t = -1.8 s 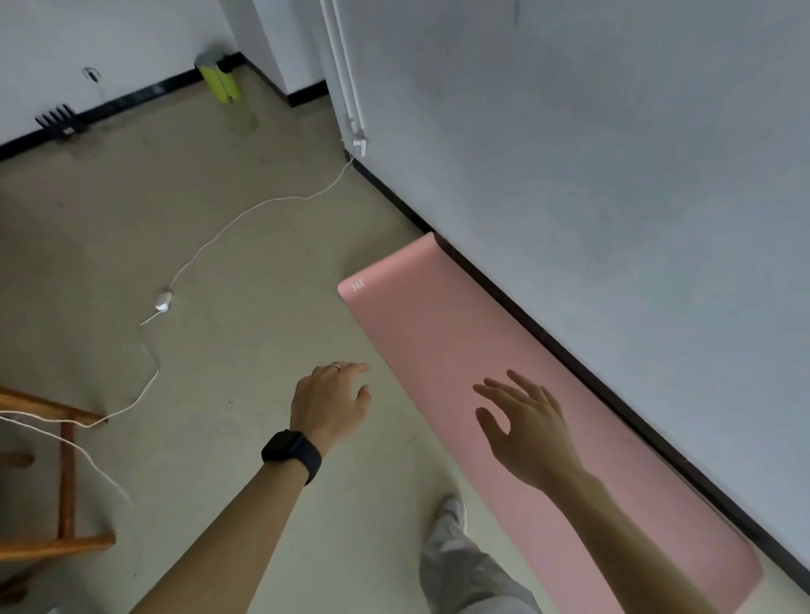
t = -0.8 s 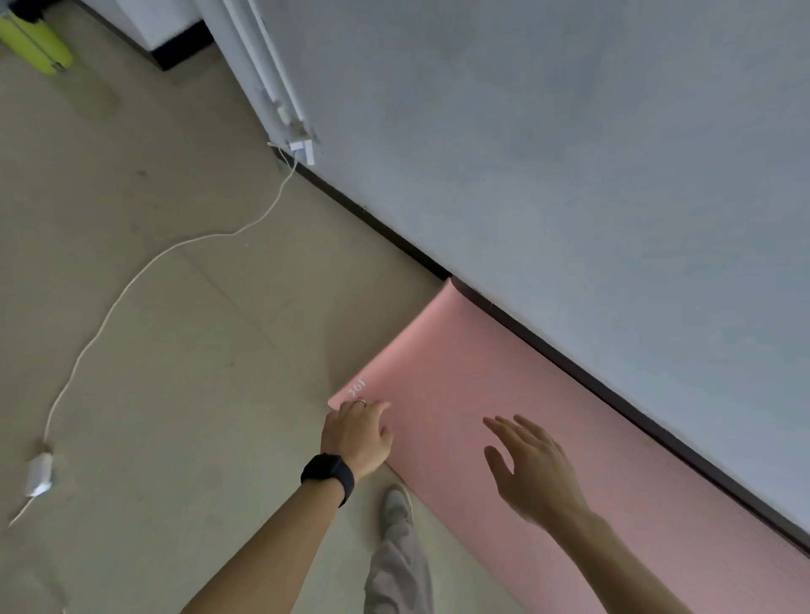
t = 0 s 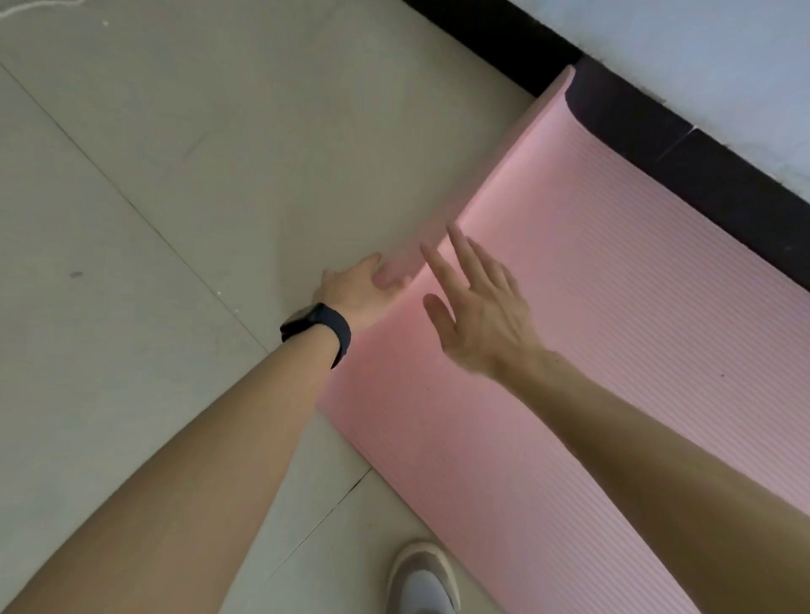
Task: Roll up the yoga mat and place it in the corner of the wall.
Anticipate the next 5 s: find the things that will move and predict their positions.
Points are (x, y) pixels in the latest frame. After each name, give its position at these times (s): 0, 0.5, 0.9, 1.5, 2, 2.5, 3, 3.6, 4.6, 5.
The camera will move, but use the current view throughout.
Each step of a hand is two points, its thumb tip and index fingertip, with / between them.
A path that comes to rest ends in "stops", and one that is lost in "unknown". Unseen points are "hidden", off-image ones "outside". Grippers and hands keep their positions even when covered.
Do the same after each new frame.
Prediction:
pink yoga mat: (582, 380) (541, 359) (550, 362) (620, 418) (651, 461) (746, 528) (802, 607) outside outside outside
left hand: (405, 270)/(379, 252) (411, 307)/(395, 283) (435, 301)/(419, 265) (480, 337)/(460, 285) (535, 405)/(495, 346) (593, 495)/(555, 415) (679, 562)/(635, 451) outside/(802, 577) outside outside
right hand: (428, 293)/(431, 237) (430, 230)/(441, 237) (458, 270)/(470, 271) (533, 347)/(520, 302) (539, 340)/(533, 304) (595, 373)/(603, 334) (714, 497)/(723, 459) outside outside outside

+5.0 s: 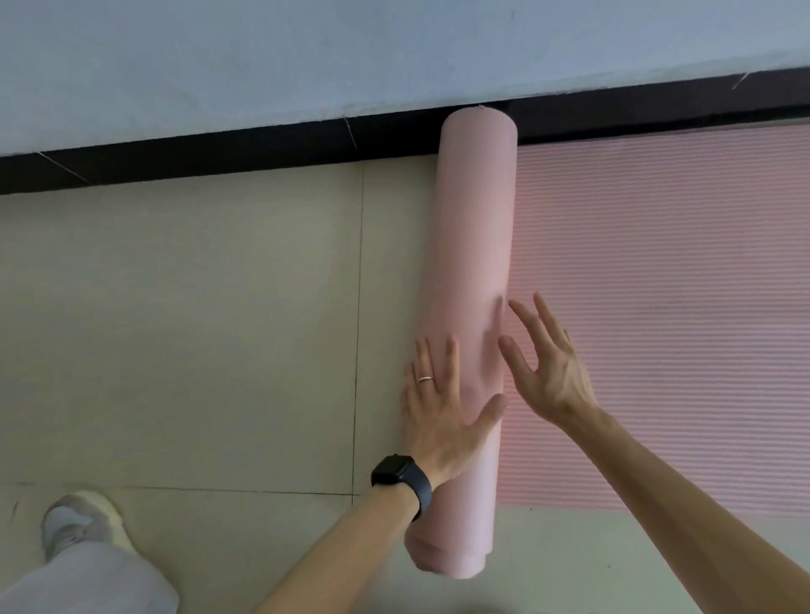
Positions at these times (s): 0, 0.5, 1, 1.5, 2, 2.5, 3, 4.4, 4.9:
pink yoga mat: (532, 335) (665, 344) (764, 342) outside outside outside outside hidden hidden
left hand: (499, 396)/(448, 336) (533, 379)/(552, 340) (709, 396)/(710, 379) (752, 415)/outside outside outside outside unknown
right hand: (503, 336)/(509, 301) (534, 469)/(590, 398) (606, 515)/(690, 462) outside outside outside outside unknown

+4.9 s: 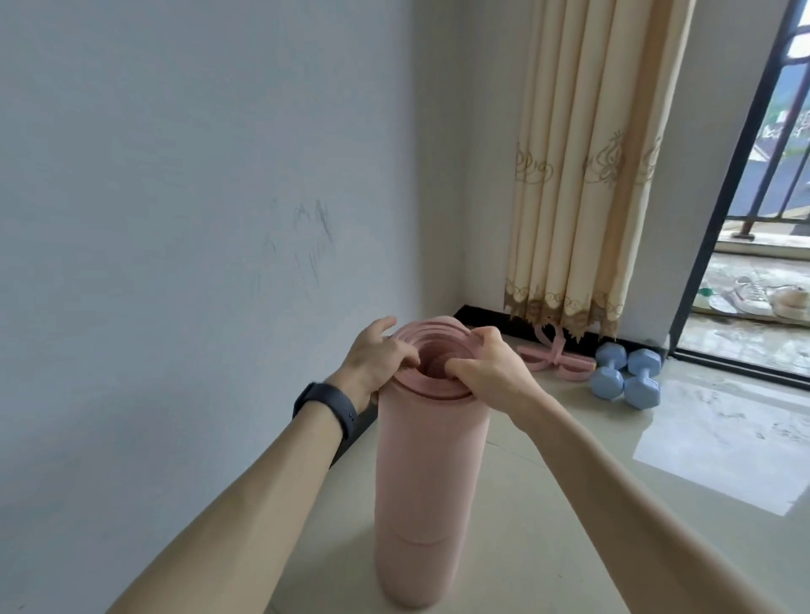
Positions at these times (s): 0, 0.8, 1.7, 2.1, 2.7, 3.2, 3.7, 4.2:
pink yoga mat: (428, 449) (389, 392) (542, 169) (599, 110) (524, 141) (494, 184) (472, 193) (475, 168)
left hand: (420, 355)/(401, 322) (371, 393)/(387, 356) (482, 185)/(516, 174) (552, 127)/(559, 120) (511, 142)/(490, 152) (480, 179)/(471, 187) (466, 199)/(450, 197) (467, 174)/(450, 170)
right hand: (448, 363)/(467, 332) (413, 383)/(412, 353) (574, 188)/(569, 219) (611, 114)/(596, 143) (539, 143)/(537, 154) (502, 188)/(502, 194) (478, 196)/(480, 194) (489, 167)/(480, 173)

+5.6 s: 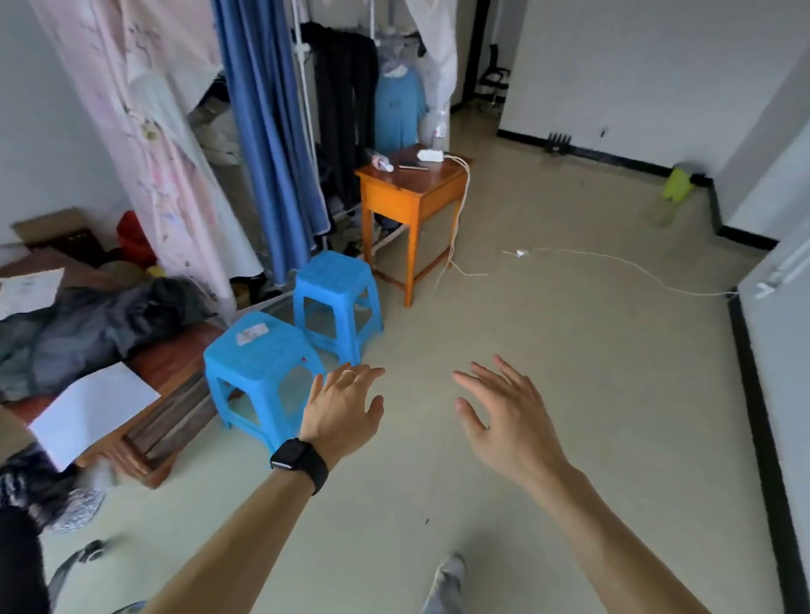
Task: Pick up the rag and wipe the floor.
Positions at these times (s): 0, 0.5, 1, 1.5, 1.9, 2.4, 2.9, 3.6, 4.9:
small pale gray rag: (252, 333) (252, 333) (252, 333) (257, 331) (340, 306) (528, 298) (669, 317) (762, 426) (702, 583)
left hand: (379, 395)/(382, 367) (255, 326)/(253, 313) (227, 322)/(229, 316) (248, 336)/(246, 335) (331, 316)/(329, 311) (524, 285)/(524, 296) (668, 304)/(667, 305) (765, 382)/(767, 392) (690, 540)/(711, 555)
right hand: (463, 400)/(456, 377) (317, 310)/(316, 308) (267, 355)/(273, 356) (261, 369)/(265, 355) (337, 307)/(343, 315) (530, 291)/(534, 301) (672, 316)/(675, 327) (771, 427)/(777, 435) (696, 572)/(708, 589)

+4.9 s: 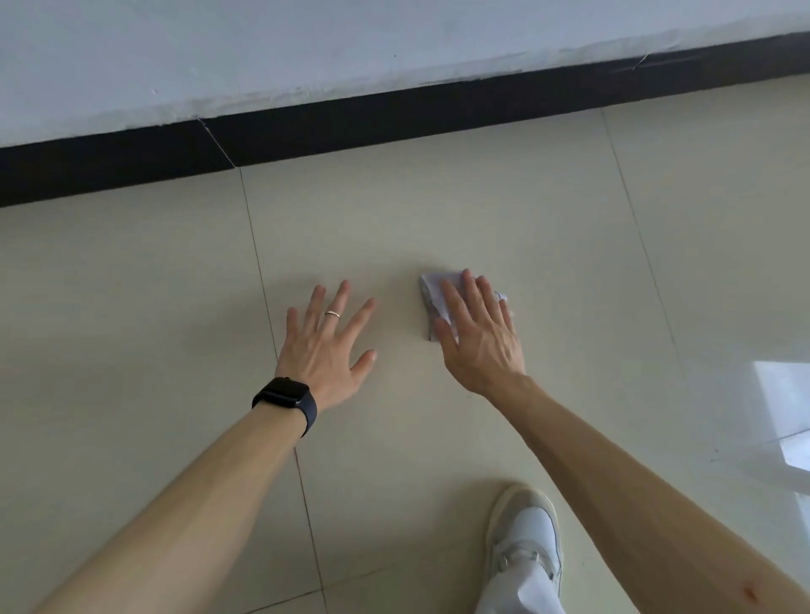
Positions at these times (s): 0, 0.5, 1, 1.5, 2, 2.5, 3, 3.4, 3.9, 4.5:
small pale gray rag: (458, 303) (643, 257) (576, 153) (613, 274) (392, 440) (207, 405) outside outside outside outside
left hand: (373, 347)/(369, 296) (376, 312)/(362, 265) (403, 308)/(367, 257) (403, 313)/(371, 261) (392, 320)/(370, 263) (94, 352)/(109, 305) outside outside outside outside
right hand: (445, 320)/(450, 285) (605, 256)/(636, 246) (537, 156)/(563, 140) (575, 299)/(591, 266) (392, 480)/(373, 443) (247, 440)/(199, 404) outside outside outside outside

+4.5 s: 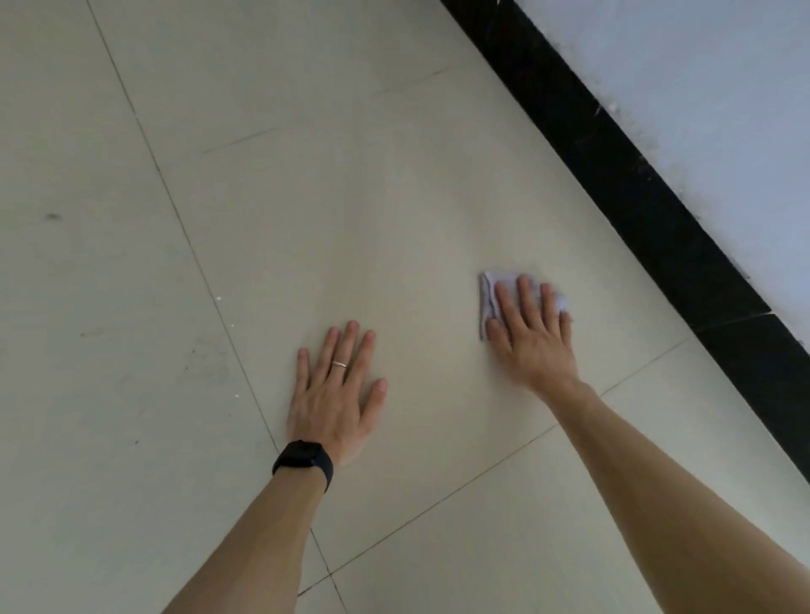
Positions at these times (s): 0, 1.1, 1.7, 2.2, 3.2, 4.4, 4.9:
small pale gray rag: (520, 306) outside outside outside outside outside outside
left hand: (377, 381)/(365, 334) outside/(655, 603) outside outside outside outside outside
right hand: (493, 321)/(500, 285) outside outside outside outside outside outside

